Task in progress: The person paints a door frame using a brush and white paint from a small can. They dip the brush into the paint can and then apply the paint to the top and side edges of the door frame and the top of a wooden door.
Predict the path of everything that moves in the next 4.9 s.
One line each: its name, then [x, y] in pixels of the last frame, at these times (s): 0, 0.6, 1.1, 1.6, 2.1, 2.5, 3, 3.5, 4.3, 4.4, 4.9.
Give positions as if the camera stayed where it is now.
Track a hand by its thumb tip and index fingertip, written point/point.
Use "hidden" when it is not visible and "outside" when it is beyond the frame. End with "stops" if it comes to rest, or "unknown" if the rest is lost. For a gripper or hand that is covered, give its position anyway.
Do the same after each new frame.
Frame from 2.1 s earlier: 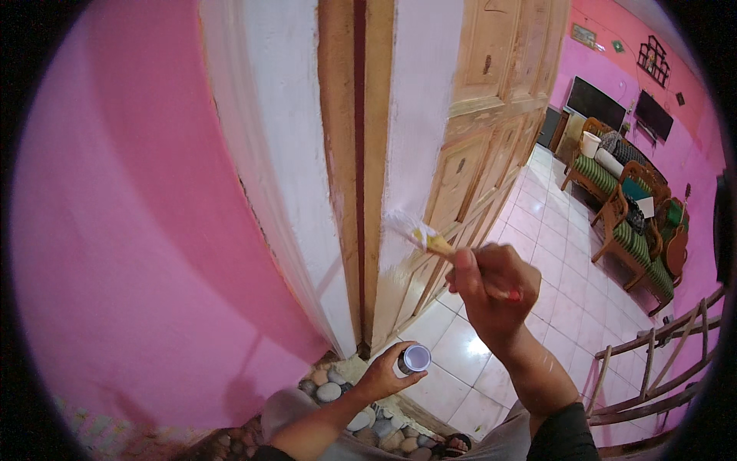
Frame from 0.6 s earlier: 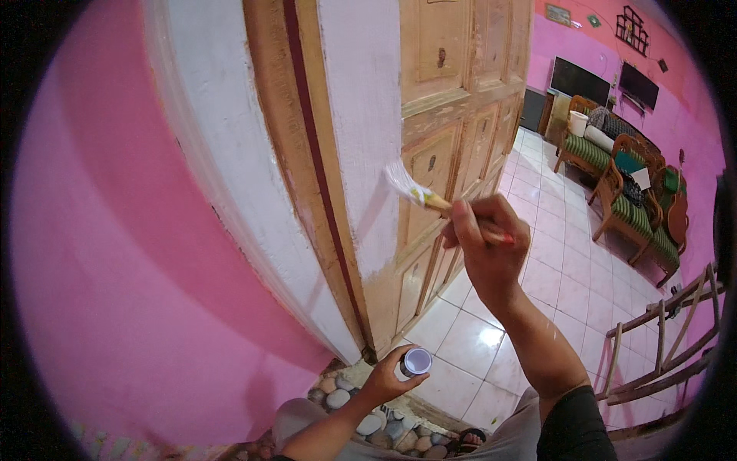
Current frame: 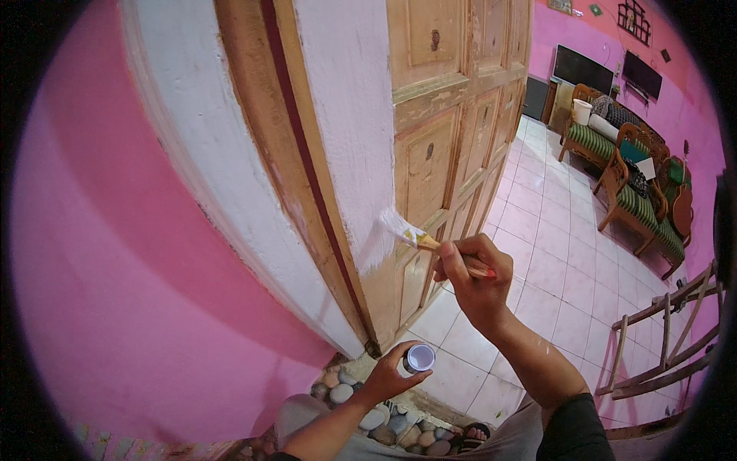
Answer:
wooden-handled paintbrush: [433, 244] [435, 174] [433, 234] [461, 301] [434, 348] [416, 351] [411, 348] [420, 329] [423, 276] [423, 265] [421, 266]
small paint can: [417, 360] [418, 361] [415, 366] [401, 361] [396, 363] [398, 363] [395, 361] [384, 357] [375, 363] [374, 364] [371, 368]
left hand: [431, 374]/[419, 343] [431, 375]/[419, 344] [428, 381]/[416, 350] [416, 373]/[398, 343] [411, 373]/[392, 343] [412, 373]/[396, 343] [408, 371]/[393, 341] [399, 368]/[379, 338] [390, 373]/[371, 344] [391, 373]/[370, 346] unknown
right hand: [445, 241]/[450, 249] [451, 200]/[453, 183] [442, 253]/[445, 241] [477, 297]/[476, 292] [440, 345]/[444, 340] [415, 355]/[421, 349] [413, 349]/[418, 344] [430, 306]/[430, 315] [441, 272]/[435, 272] stops

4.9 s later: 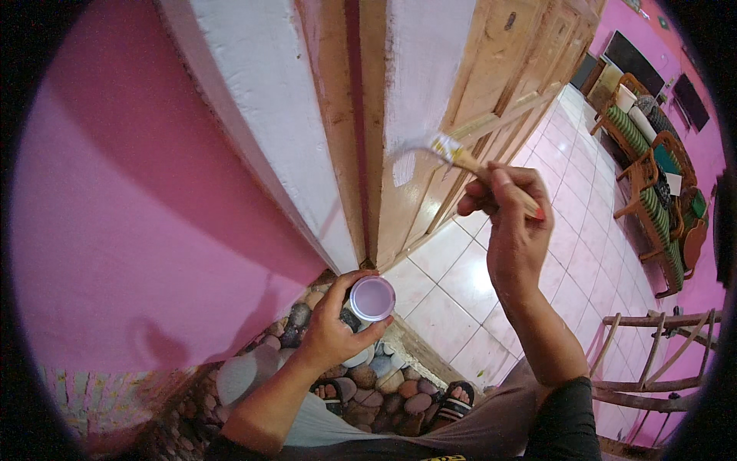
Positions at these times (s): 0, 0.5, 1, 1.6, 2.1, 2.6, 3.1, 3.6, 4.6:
wooden-handled paintbrush: [472, 166] [463, 167] [457, 162] [466, 192] [471, 188] [492, 160] [449, 187] [459, 201] [504, 136]
right hand: [503, 173]/[492, 176] [493, 174]/[483, 176] [493, 177]/[487, 174] [504, 193]/[495, 192] [497, 179]/[491, 186] [527, 168]/[517, 166] [466, 209]/[457, 192] [477, 217]/[468, 205] [513, 173]/[515, 151]

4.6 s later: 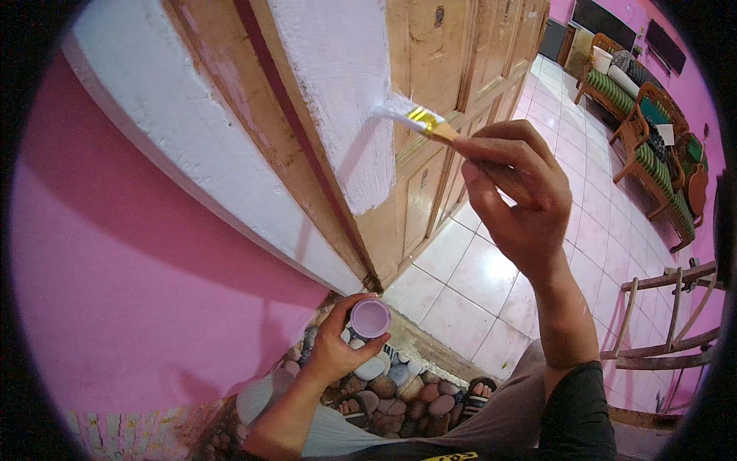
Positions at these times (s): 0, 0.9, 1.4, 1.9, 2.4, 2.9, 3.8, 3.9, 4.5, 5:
wooden-handled paintbrush: [449, 136] [432, 181] [437, 155] [420, 247] [436, 222] [432, 207] [423, 286] [417, 293] [400, 299] [413, 278]
small paint can: [368, 320] [371, 319] [369, 319] [374, 319] [374, 318] [373, 315] [376, 302] [378, 303] [379, 305] [374, 300]
left hand: [387, 337]/[368, 296] [390, 335]/[371, 295] [386, 336]/[368, 296] [393, 333]/[374, 294] [392, 333]/[373, 293] [391, 330]/[372, 291] [396, 317]/[373, 279] [397, 317]/[375, 279] [397, 321]/[378, 280] [394, 313]/[370, 276]
right hand: [467, 171]/[463, 149] [447, 200]/[441, 185] [451, 187]/[454, 169] [431, 259]/[428, 250] [450, 233]/[446, 223] [442, 231]/[440, 217] [441, 284]/[448, 278] [430, 293]/[437, 286] [401, 306]/[411, 294] [424, 264]/[425, 269]

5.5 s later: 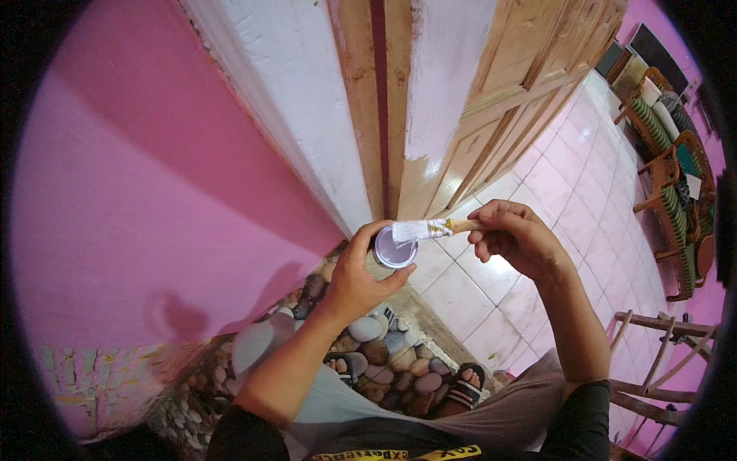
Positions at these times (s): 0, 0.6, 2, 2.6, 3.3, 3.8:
wooden-handled paintbrush: [461, 226] [468, 193] [480, 182] [473, 197] [456, 206] [469, 191]
small paint can: [393, 250] [394, 253] [391, 261] stops
left hand: [410, 267]/[390, 223] [411, 270]/[393, 228] [408, 281]/[391, 237] stops
right hand: [488, 211]/[474, 217] [489, 190]/[477, 190] [505, 187]/[489, 184] [488, 208]/[481, 196] [472, 228]/[463, 208] [478, 219]/[469, 193]

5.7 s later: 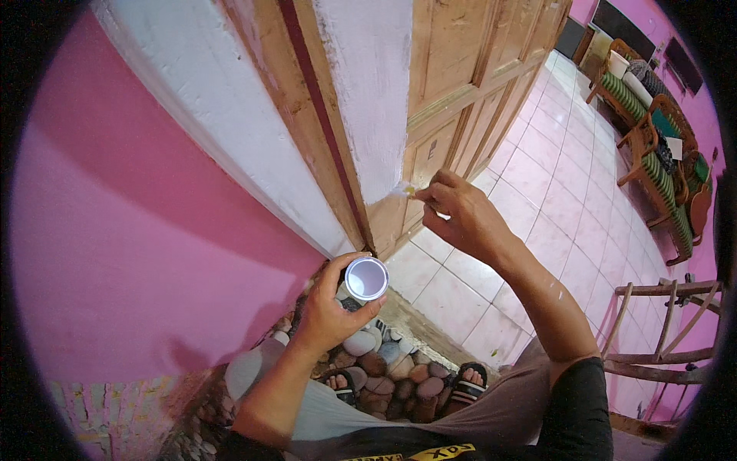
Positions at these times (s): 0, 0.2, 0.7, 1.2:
wooden-handled paintbrush: [420, 194] [434, 153] [435, 151] [430, 200]
right hand: [432, 210]/[424, 198] [448, 183]/[442, 161] [446, 183]/[442, 164] [430, 201]/[436, 201]

